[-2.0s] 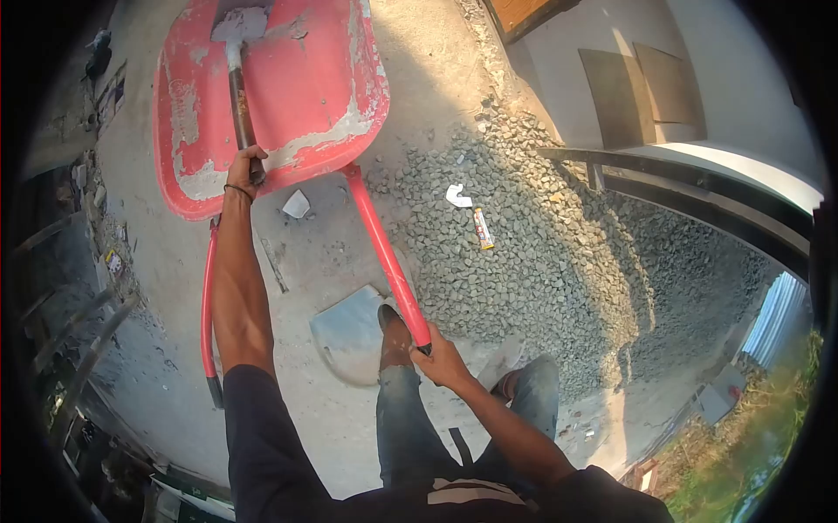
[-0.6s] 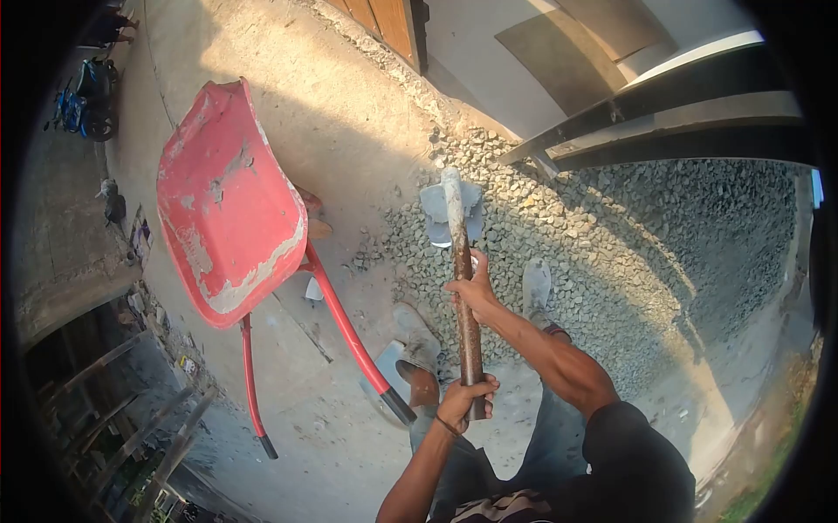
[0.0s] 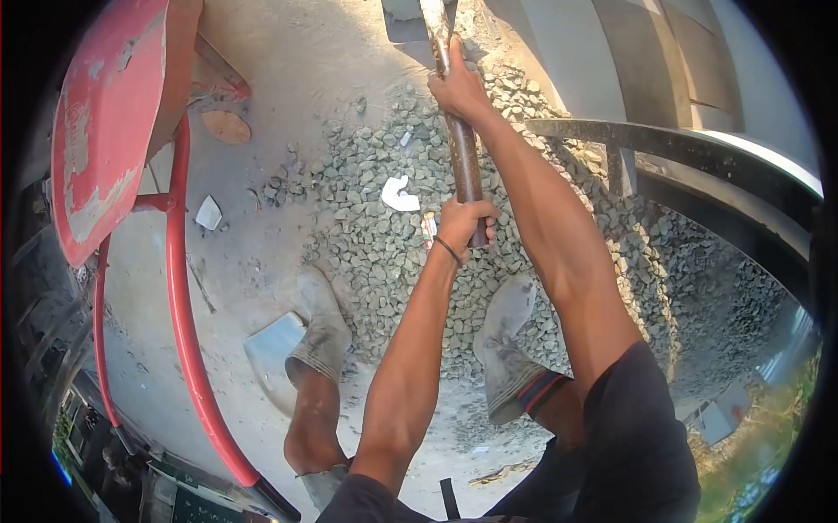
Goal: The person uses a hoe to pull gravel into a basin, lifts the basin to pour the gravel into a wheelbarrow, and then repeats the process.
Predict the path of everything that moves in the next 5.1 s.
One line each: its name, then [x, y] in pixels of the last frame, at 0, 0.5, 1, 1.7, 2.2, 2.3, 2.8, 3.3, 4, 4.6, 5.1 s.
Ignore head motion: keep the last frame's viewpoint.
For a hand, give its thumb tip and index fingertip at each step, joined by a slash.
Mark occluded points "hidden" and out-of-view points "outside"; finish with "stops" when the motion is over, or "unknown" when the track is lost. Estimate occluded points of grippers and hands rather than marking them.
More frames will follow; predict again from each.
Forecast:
wooden-handled hoe: [453, 98] [505, 207] [466, 312] [425, 379] [443, 357] [448, 352] [451, 372] [442, 375] [415, 441] [433, 495] [652, 485]
gray plastic scoop basin: [278, 360] [278, 360] [278, 360] [278, 360] [322, 395] [347, 417] [414, 405] stops
left hand: [496, 208]/[491, 208] [555, 354]/[551, 355] [487, 434]/[482, 433] [378, 438]/[394, 423] [342, 440]/[341, 435] [361, 463]/[353, 458] [418, 455]/[415, 453] [362, 463]/[353, 455] [457, 497]/[454, 493] outside [555, 522]/[553, 514]
right hand: [437, 84]/[464, 41] [486, 209]/[510, 166] [453, 326]/[488, 279] [419, 394]/[426, 352] [436, 376]/[443, 336] [437, 368]/[442, 328] [428, 380]/[441, 339] [431, 384]/[455, 343] [414, 436]/[428, 411] [428, 498]/[449, 482] [613, 506]/[631, 493]

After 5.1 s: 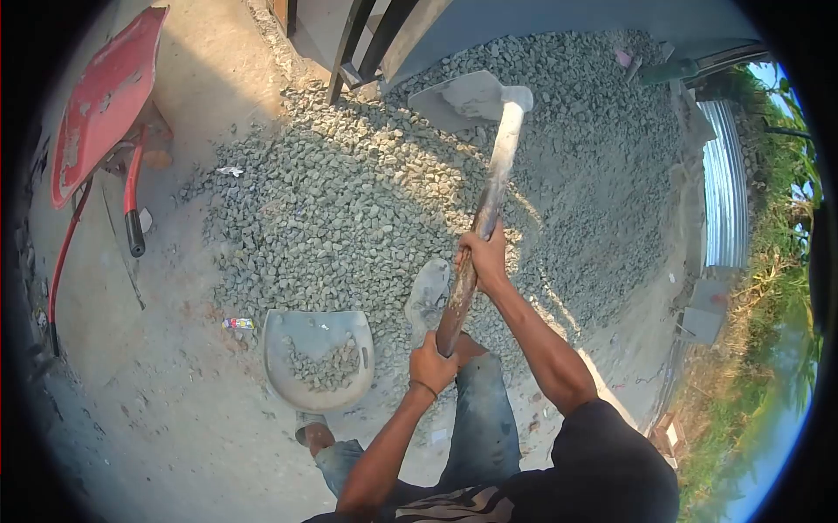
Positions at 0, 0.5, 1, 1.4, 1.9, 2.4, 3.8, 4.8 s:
wooden-handled hoe: [492, 196] [493, 175] [429, 167] [407, 225] [388, 366] [488, 143] [520, 144] [374, 384]
left hand: [453, 351]/[440, 338] [497, 294]/[484, 286] [452, 295]/[437, 287] [432, 337]/[418, 332] [418, 472]/[407, 470] [477, 252]/[465, 242] [484, 252]/[475, 240] [369, 475]/[360, 467]
right hand: [464, 238]/[479, 222] [483, 199]/[490, 188] [421, 202]/[428, 185] [401, 254]/[406, 244] [383, 392]/[388, 380] [473, 168]/[480, 164] [499, 156]/[504, 155] [361, 399]/[365, 399]

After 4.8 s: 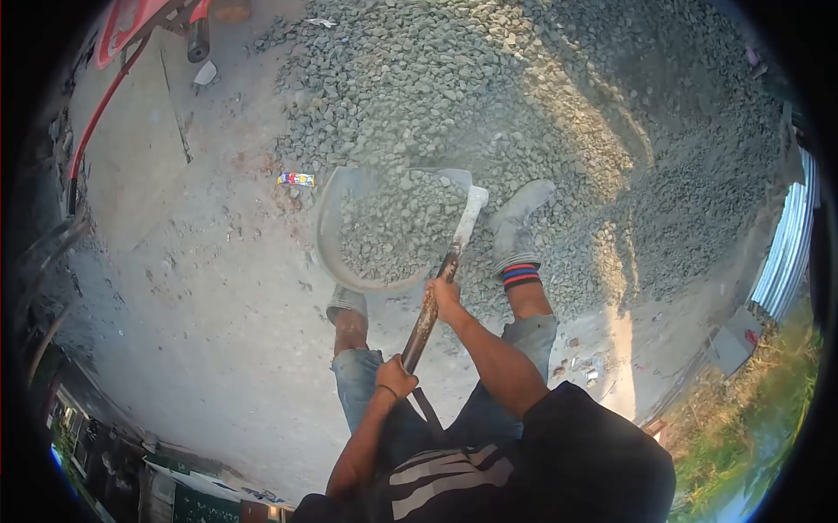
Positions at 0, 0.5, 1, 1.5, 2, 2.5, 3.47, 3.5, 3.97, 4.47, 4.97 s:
wooden-handled hoe: [448, 268] [629, 175] [469, 241] [635, 144] [614, 105] [473, 238] [489, 364] [493, 371] [472, 381] [431, 383] [435, 335]
gray plastic scoop basin: [390, 228] [390, 228] [390, 228] [390, 228] [390, 228] [390, 228] [390, 228] [390, 228] [390, 228] [390, 228] [375, 240]
left hand: [411, 376]/[403, 363] [538, 260]/[532, 244] [412, 358]/[401, 345] [539, 266]/[532, 246] [569, 211]/[561, 199] [424, 353]/[416, 342] [317, 405]/[312, 391] [312, 400]/[306, 386] [274, 409]/[271, 405] [333, 306]/[328, 300] [330, 215]/[328, 217]
right hand: [427, 283]/[431, 284] [600, 178]/[601, 184] [440, 264]/[441, 268] [594, 165]/[605, 165] [590, 124]/[591, 126] [448, 262]/[450, 265] [468, 369]/[470, 372] [478, 373]/[480, 376] [469, 375]/[468, 374] [425, 403]/[440, 387] [446, 297]/[445, 293]

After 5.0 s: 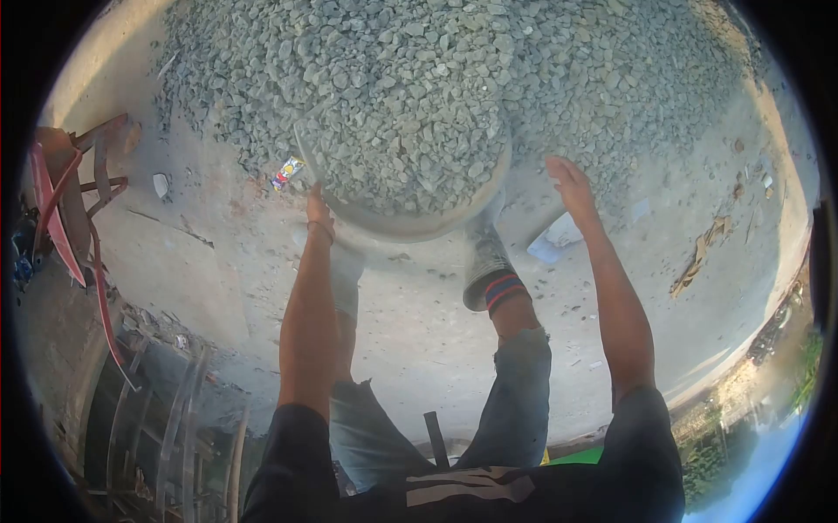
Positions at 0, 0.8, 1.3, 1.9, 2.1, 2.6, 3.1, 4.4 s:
gray plastic scoop basin: [406, 160] [399, 260] [280, 445] [97, 404] [66, 344] [61, 225] [50, 265] [154, 398]
left hand: [320, 181]/[327, 183] [290, 274]/[306, 278] [186, 489]/[199, 490] [107, 455]/[118, 462] [72, 393]/[78, 396] [69, 276]/[72, 273] [50, 319]/[54, 316] [168, 431]/[158, 412]
right hand: [556, 167]/[552, 162] [514, 249]/[492, 246] outside unknown

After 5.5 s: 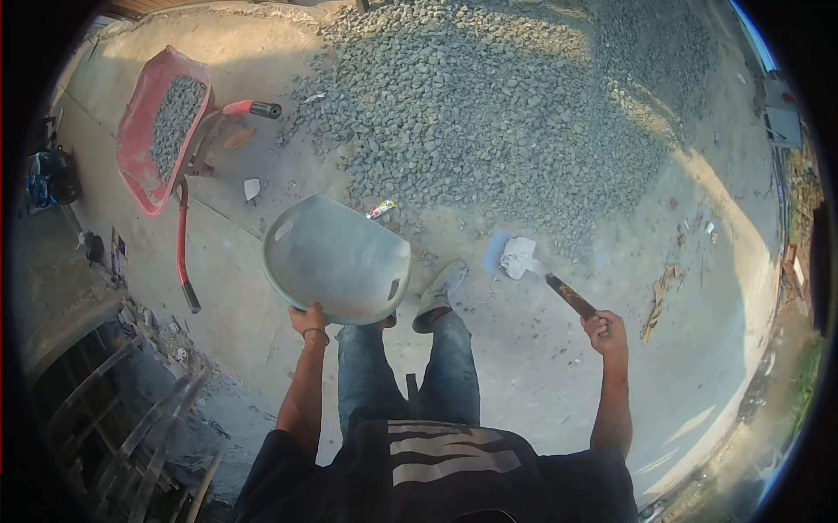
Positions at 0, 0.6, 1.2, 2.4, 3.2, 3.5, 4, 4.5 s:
wooden-handled hoe: [553, 281] [460, 91] [452, 104] [449, 103] [452, 132] [476, 136] [462, 13] [439, 101]
gray plastic scoop basin: [337, 261] [326, 273] [245, 297] [367, 242] [382, 244] stops
left hand: [316, 303]/[304, 299] [303, 315]/[296, 317] [237, 335]/[231, 337] [347, 280]/[339, 278] [389, 213]/[382, 227] [462, 235]/[450, 227] [485, 89]/[481, 90] [452, 174]/[450, 177]
right hand: [597, 309]/[583, 314] [512, 94]/[518, 97] [488, 92]/[493, 95] [490, 92]/[496, 97] [438, 181]/[449, 178] [461, 148]/[468, 148] [458, 18]/[460, 21] [434, 107]/[437, 108]

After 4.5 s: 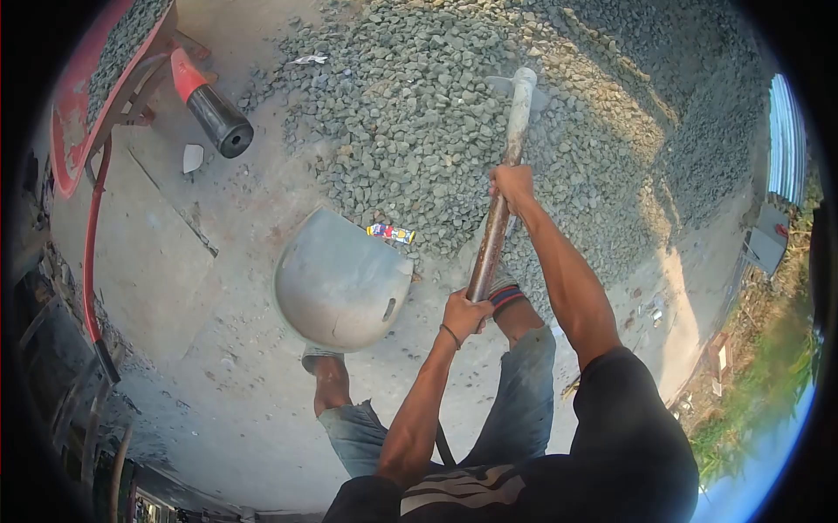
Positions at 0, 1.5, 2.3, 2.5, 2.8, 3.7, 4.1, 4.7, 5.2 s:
wooden-handled hoe: [509, 177] [612, 115] [435, 297] [409, 332] [518, 254] [487, 242] [410, 339] [515, 55] [454, 215]
left hand: [491, 301]/[485, 300] [568, 208]/[556, 196] [395, 412]/[382, 401] [374, 445]/[361, 435] [426, 377]/[415, 365] [440, 355]/[426, 346] [389, 459]/[378, 450] [504, 176]/[488, 169] [428, 343]/[416, 334]
right hand: [492, 172]/[494, 174] [602, 106]/[603, 108] [422, 293]/[422, 298] [392, 334]/[394, 336] [493, 263]/[497, 266] [476, 234]/[477, 237] [392, 350]/[400, 344] [498, 48]/[499, 52] [439, 216]/[443, 220]

